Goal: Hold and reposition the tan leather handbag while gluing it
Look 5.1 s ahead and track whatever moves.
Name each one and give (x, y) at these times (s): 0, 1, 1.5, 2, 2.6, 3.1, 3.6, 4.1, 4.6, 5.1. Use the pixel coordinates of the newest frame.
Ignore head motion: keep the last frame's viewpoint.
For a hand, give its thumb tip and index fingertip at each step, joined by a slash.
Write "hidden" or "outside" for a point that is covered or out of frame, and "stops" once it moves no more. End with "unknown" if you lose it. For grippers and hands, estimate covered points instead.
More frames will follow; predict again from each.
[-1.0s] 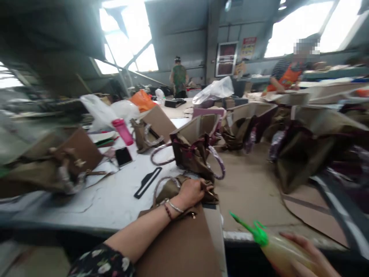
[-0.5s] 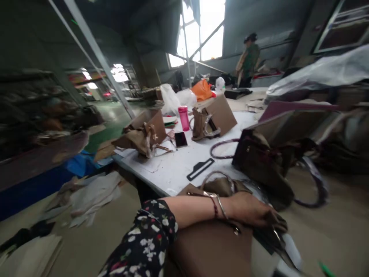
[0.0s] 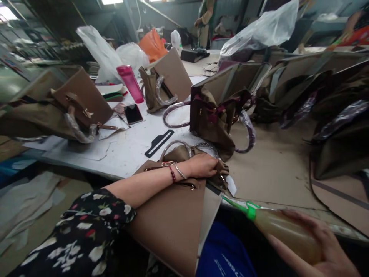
glue bottle with green nozzle: (284, 231) (275, 221) (278, 218) (280, 209) (276, 214) (276, 219) (271, 217) (267, 227) (263, 239) (255, 254)
left hand: (221, 172)/(214, 170) (228, 166)/(216, 168) (226, 168)/(214, 168) stops
right hand: (276, 236)/(287, 215) (268, 224)/(275, 208) (272, 221)/(279, 203) (274, 214)/(283, 198) (270, 219)/(276, 203) (269, 224)/(277, 208) (266, 221)/(273, 205) (262, 229)/(268, 214) (258, 245)/(262, 225) (250, 259)/(253, 239)

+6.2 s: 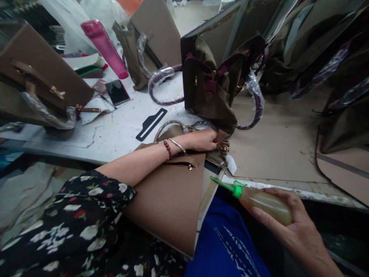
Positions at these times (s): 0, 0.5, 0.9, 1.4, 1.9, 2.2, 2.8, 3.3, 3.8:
tan leather handbag: (172, 192) (172, 191) (170, 193) (158, 184) (133, 117) (139, 110) (146, 107) (144, 110) (126, 112)
glue bottle with green nozzle: (262, 203) (243, 230) (260, 240) (271, 228) (283, 215) (251, 184) (233, 159) (230, 159) (230, 158)
left hand: (221, 148)/(213, 150) (222, 148)/(214, 149) (222, 149)/(213, 150) (192, 128)/(186, 128) (186, 97)/(178, 111) (181, 97)/(177, 107) (197, 92)/(184, 97) (198, 101)/(183, 98) (189, 110)/(173, 113)
right hand: (256, 206)/(267, 196) (237, 233)/(242, 218) (260, 238)/(260, 222) unknown

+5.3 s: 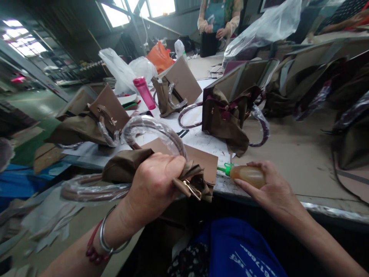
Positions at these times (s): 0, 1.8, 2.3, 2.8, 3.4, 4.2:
tan leather handbag: (173, 165) hidden hidden (171, 185) (174, 184) (175, 181)
glue bottle with green nozzle: (245, 175) (234, 204) (237, 196) (233, 216) (236, 207) (230, 231)
right hand: (238, 177)/(249, 167) (228, 203)/(237, 192) (230, 200)/(239, 190) (229, 216)/(236, 204) (228, 212)/(238, 201) (223, 238)/(231, 222)

